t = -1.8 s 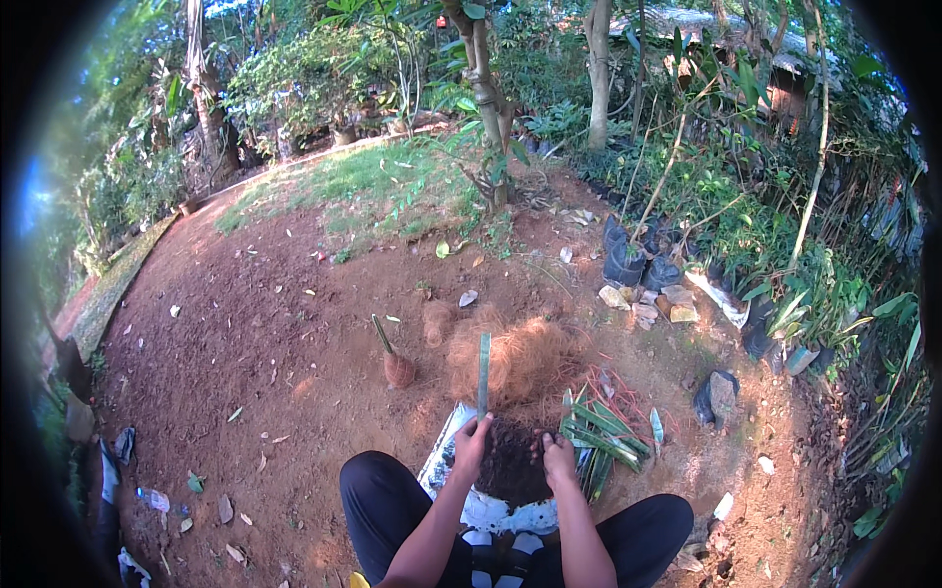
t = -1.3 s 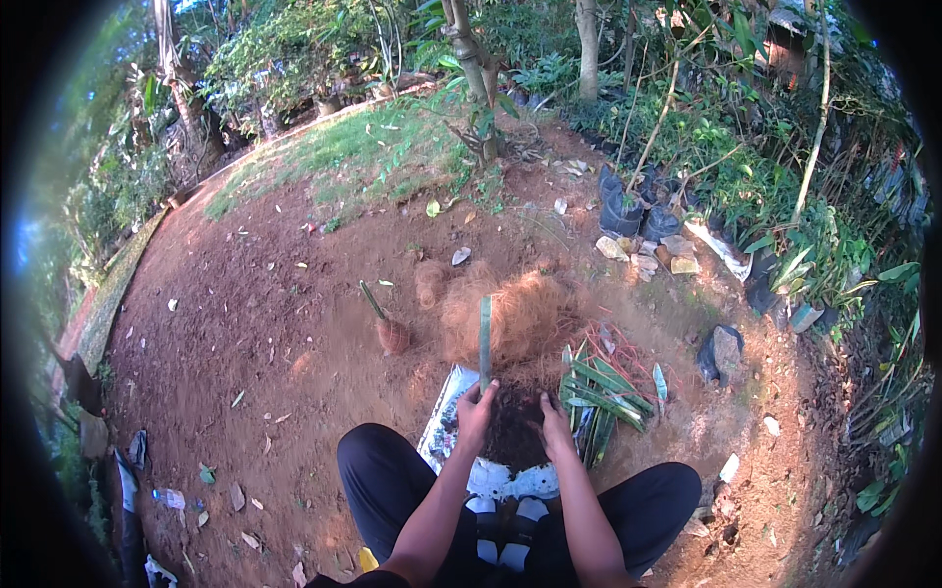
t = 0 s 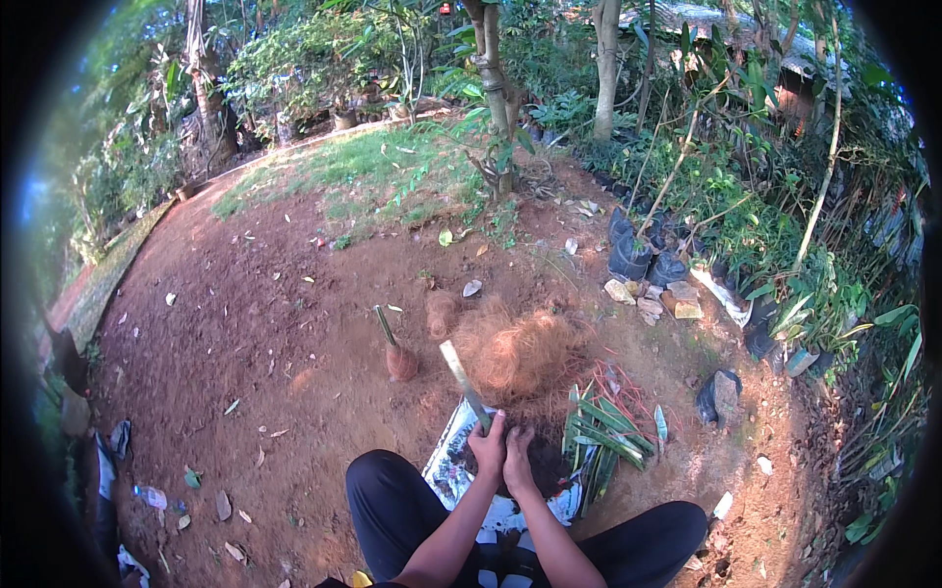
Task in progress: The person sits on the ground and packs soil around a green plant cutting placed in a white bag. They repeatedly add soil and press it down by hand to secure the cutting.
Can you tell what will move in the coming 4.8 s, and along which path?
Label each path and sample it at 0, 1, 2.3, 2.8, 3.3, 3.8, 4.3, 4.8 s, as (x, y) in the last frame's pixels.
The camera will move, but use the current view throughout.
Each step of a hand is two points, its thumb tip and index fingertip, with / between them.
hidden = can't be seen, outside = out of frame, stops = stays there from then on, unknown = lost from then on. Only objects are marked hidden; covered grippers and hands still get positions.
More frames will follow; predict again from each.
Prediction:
long green leaf cutting with soil at its base: (467, 390) (515, 385) (551, 397) (548, 395) (527, 396) (542, 395) (522, 394) (468, 403)
left hand: (499, 413)/(502, 419) (504, 423)/(511, 407) (477, 427)/(501, 418) (468, 431)/(510, 425) (450, 444)/(487, 429) (454, 438)/(494, 426) (449, 441)/(494, 430) (429, 450)/(466, 443)
right hand: (516, 428)/(526, 418) (519, 407)/(511, 403) (523, 423)/(514, 434) (515, 430)/(512, 428) (494, 436)/(498, 435) (505, 426)/(507, 431) (495, 436)/(497, 429) (458, 448)/(467, 444)

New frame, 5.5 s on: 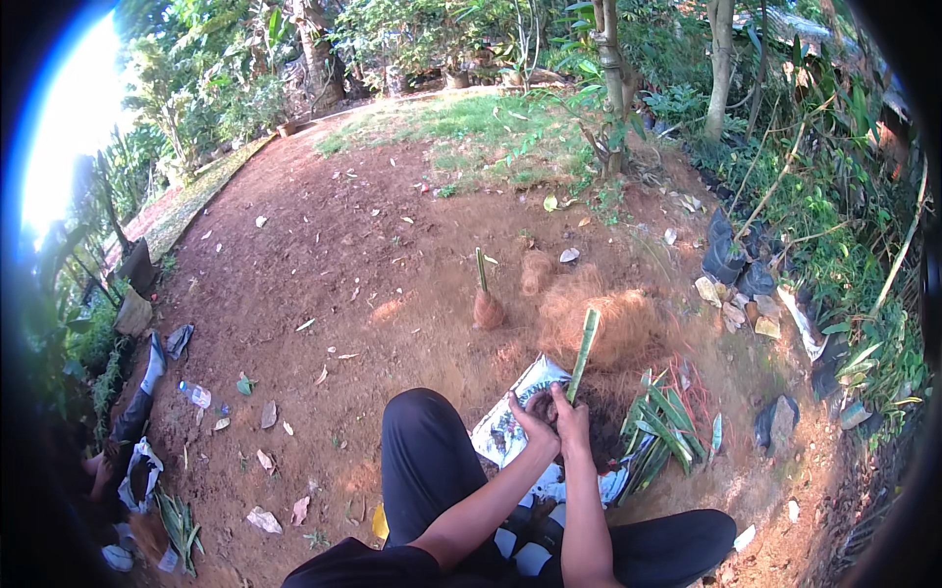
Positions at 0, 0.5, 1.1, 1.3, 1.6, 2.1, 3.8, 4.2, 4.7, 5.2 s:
long green leaf cutting with soil at its base: (581, 357) (619, 371) (601, 366) (575, 351) (538, 328) (508, 302) (463, 293) (549, 321) (600, 356) (581, 345)
left hand: (508, 395)/(543, 389) (563, 389)/(576, 393) (587, 402)/(586, 397) (569, 387)/(566, 385) (545, 367)/(546, 367) (516, 345)/(519, 350) (484, 334)/(486, 340) (557, 366)/(549, 366) (596, 404)/(585, 395) (585, 395)/(574, 389)
right hand: (556, 386)/(552, 403) (600, 390)/(583, 402) (589, 400)/(591, 398) (602, 407)/(605, 403) (611, 420)/(618, 415) (579, 433)/(599, 417) (552, 417)/(560, 403) (610, 407)/(603, 406) stops

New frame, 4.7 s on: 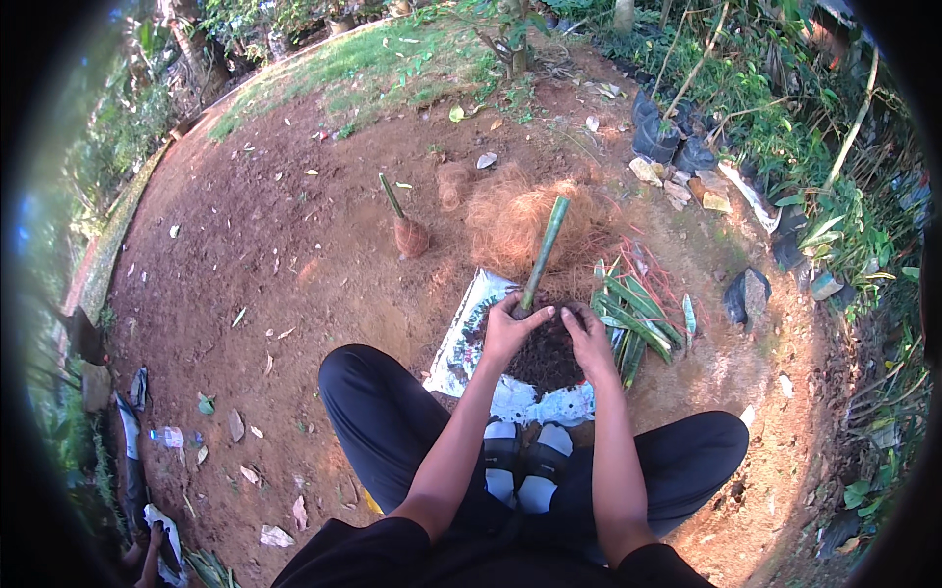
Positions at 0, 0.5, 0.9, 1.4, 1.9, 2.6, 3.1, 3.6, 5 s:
long green leaf cutting with soil at its base: (542, 256) (517, 248) (525, 251) (553, 264) (555, 264) (572, 285) (568, 288) (556, 271) (515, 245)
left hand: (551, 310)/(537, 303) (537, 302)/(523, 299) (541, 307)/(527, 300) (554, 319)/(541, 308) (552, 321)/(538, 308) (542, 322)/(532, 307) (540, 322)/(528, 307) (541, 318)/(531, 305) (527, 296)/(515, 296)
right hand: (566, 311)/(564, 308) (565, 312)/(561, 308) (577, 309)/(571, 304) (568, 308)/(566, 305) (574, 305)/(567, 303) (564, 310)/(556, 308) (557, 315)/(554, 311) (553, 324)/(550, 313) (624, 310)/(604, 320)

